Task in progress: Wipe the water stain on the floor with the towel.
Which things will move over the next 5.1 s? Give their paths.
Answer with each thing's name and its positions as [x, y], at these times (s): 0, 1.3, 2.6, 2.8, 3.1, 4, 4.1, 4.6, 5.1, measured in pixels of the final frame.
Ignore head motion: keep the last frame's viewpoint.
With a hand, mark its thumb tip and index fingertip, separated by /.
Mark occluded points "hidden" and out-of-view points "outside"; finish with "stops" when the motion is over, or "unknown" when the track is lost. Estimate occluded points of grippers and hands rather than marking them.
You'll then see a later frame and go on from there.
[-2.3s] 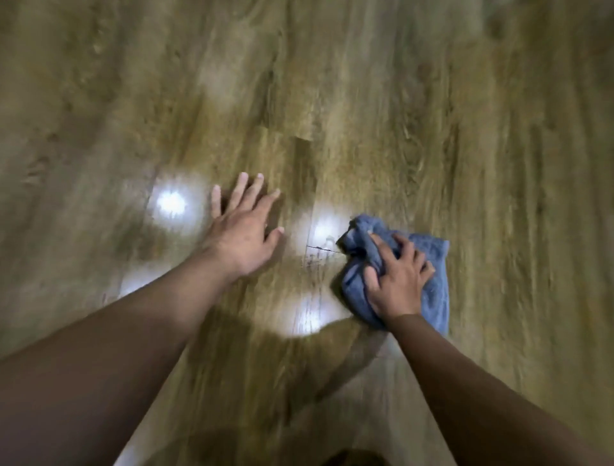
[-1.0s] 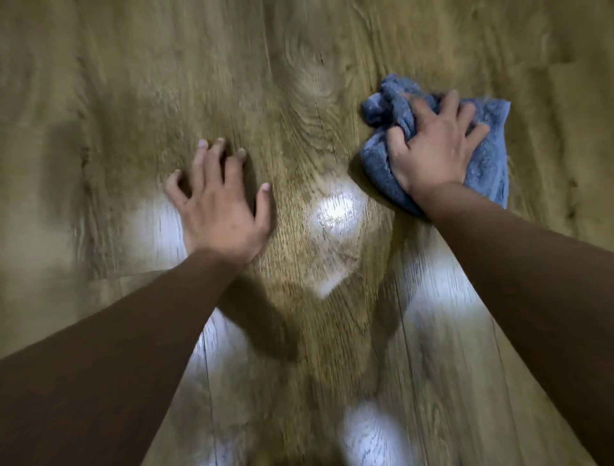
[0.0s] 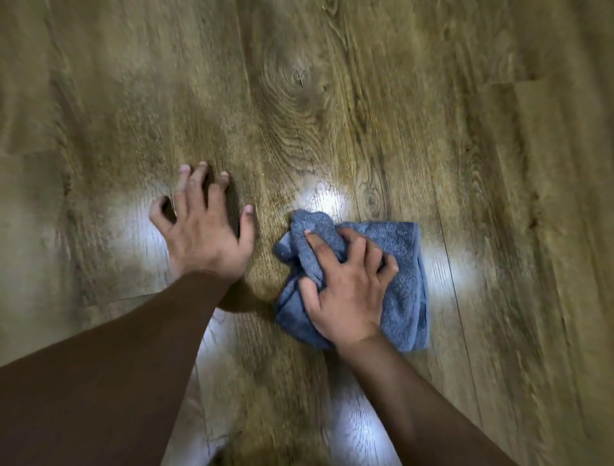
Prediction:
blue towel: [353, 282] [337, 198] [161, 211] [181, 249] [185, 215] [216, 274] [278, 234] [366, 84] [366, 82]
left hand: [243, 205]/[217, 181] [93, 164]/[2, 136] [70, 145]/[2, 130] [69, 152]/outside [68, 151]/outside [98, 134]/[73, 117] [152, 110]/[138, 91] [239, 0]/outside outside
right hand: [306, 276]/[314, 234] [291, 179]/[305, 148] [92, 228]/[95, 177] [131, 284]/[119, 236] [129, 228]/[129, 187] [178, 288]/[169, 242] [234, 238]/[232, 197] [335, 66]/[345, 40] [329, 75]/[341, 45]

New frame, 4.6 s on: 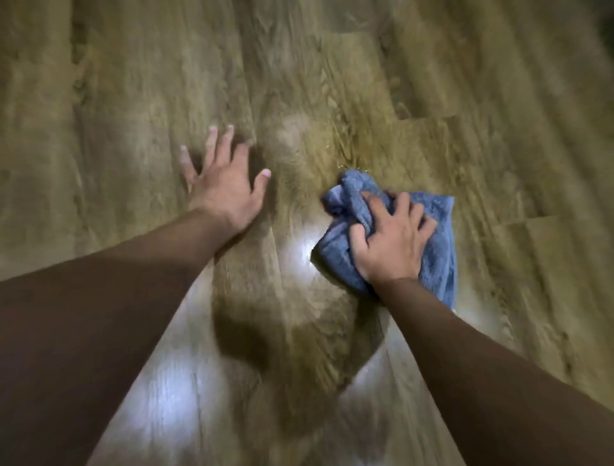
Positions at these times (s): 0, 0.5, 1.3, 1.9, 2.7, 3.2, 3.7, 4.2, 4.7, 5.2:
blue towel: [389, 240] [389, 241] [440, 135] [414, 188] [393, 228] [414, 124] [370, 234] [373, 163] [374, 125] [354, 209]
left hand: [263, 166]/[245, 139] [277, 133]/[256, 110] [277, 136]/[257, 109] [278, 134]/[256, 110] [275, 139]/[255, 111] [276, 136]/[257, 111] [275, 137]/[255, 109] [275, 137]/[256, 109] [275, 132]/[257, 109] [266, 133]/[256, 110]
right hand: [357, 225]/[364, 196] [352, 233]/[360, 200] [413, 115]/[423, 102] [381, 173]/[387, 152] [355, 217]/[366, 191] [385, 97]/[397, 89] [328, 229]/[335, 200] [338, 135]/[349, 119] [337, 112]/[345, 97] [313, 189]/[321, 165]

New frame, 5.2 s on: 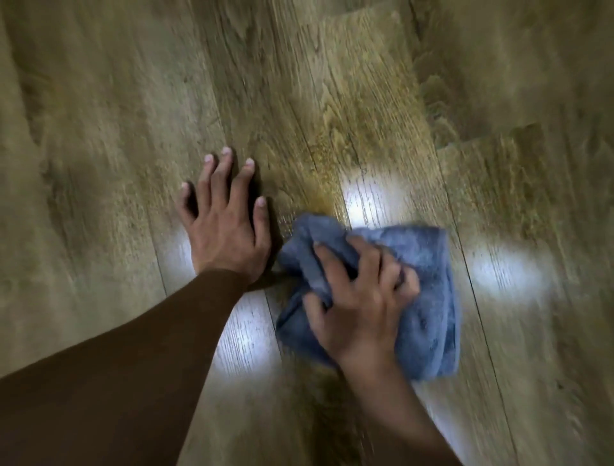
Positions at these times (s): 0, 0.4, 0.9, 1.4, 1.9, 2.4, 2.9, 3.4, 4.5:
blue towel: [370, 296] [417, 65] [363, 343] [351, 329] [359, 46] [317, 287] [309, 264] [297, 23] [329, 261]
left hand: [256, 197]/[243, 162] [256, 198]/[242, 162] [256, 200]/[243, 162] [199, 164]/[178, 141] [202, 164]/[182, 139] [201, 164]/[180, 140] [201, 163]/[180, 138] [203, 165]/[182, 139] [196, 165]/[179, 139]
right hand: [317, 271]/[329, 229] [362, 54]/[381, 26] [310, 326]/[327, 282] [298, 303]/[313, 258] [304, 22]/outside [259, 299]/[272, 249] [252, 260]/[264, 220] [235, 9]/outside [279, 251]/[294, 215]

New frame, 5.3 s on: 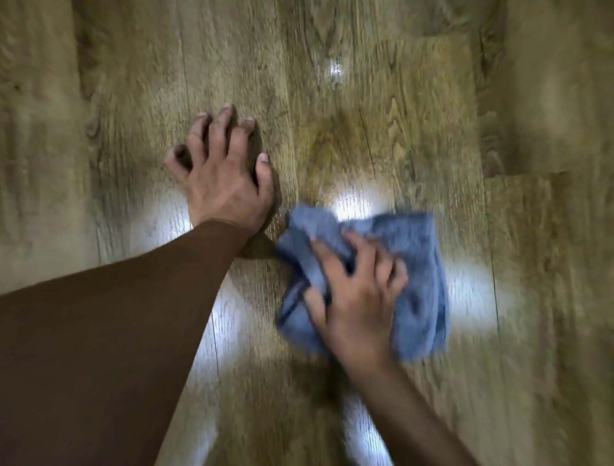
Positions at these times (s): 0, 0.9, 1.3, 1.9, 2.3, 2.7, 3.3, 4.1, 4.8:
blue towel: [364, 283] [402, 101] [402, 104] [466, 17] [320, 60] [443, 183] [328, 57] [443, 3] [410, 154]
left hand: [259, 155]/[243, 127] [262, 156]/[245, 125] [254, 86]/[190, 48] [249, 72]/[170, 11] [230, 66]/[178, 27] [224, 70]/[178, 32] [223, 69]/[178, 31] [221, 60]/[174, 24] [219, 63]/[172, 24]
right hand: [311, 286]/[320, 240] [360, 72]/[382, 55] [359, 75]/[379, 61] outside [267, 82]/[271, 39] [404, 176]/[410, 139] [276, 66]/[285, 27] outside [371, 156]/[372, 121]

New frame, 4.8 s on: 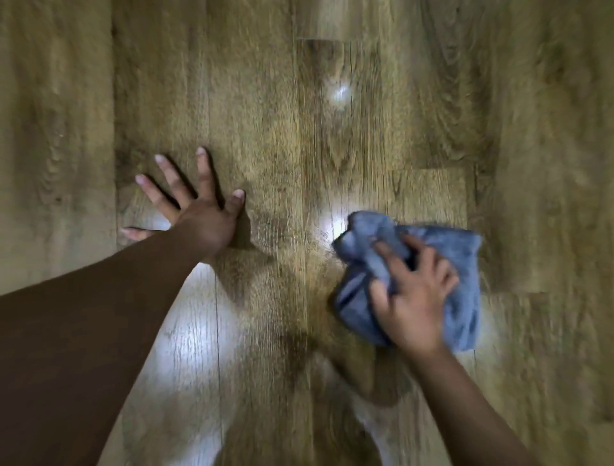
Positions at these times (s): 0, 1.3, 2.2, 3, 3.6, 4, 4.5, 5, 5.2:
blue towel: [408, 282] [454, 376] [399, 443] [307, 405] [480, 370] [325, 400] [481, 463] [350, 412] outside
left hand: [244, 186]/[203, 149] [249, 337]/[199, 268] [248, 335]/[202, 272] [246, 334]/[202, 271] [248, 339]/[201, 272] [248, 339]/[201, 271] [273, 373]/[236, 308] [275, 379]/[239, 313] [275, 378]/[240, 312]
right hand: [373, 278]/[376, 242] [425, 354]/[436, 320] [361, 441]/[363, 396] [259, 411]/[265, 372] [463, 343]/[487, 327] [279, 404]/[288, 363] [448, 439]/[463, 408] [303, 414]/[312, 376] outside/[278, 454]

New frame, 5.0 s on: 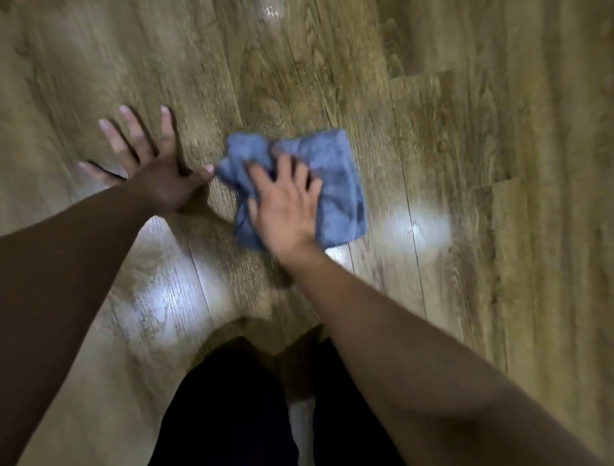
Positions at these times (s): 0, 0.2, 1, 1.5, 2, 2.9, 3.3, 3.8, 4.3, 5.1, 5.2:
blue towel: [295, 190] [284, 251] [308, 212] [291, 199] outside [199, 184] [145, 113] outside outside outside outside
left hand: [221, 172]/[171, 115] [222, 173]/[172, 114] [219, 168]/[168, 112] [157, 135]/[140, 113] [93, 90]/[64, 54] [66, 81]/[62, 52] outside outside outside outside outside
right hand: [253, 199]/[255, 165] [254, 269]/[241, 241] [268, 214]/[273, 183] [262, 206]/[248, 173] outside [152, 194]/[148, 169] [95, 98]/[99, 64] outside outside outside outside

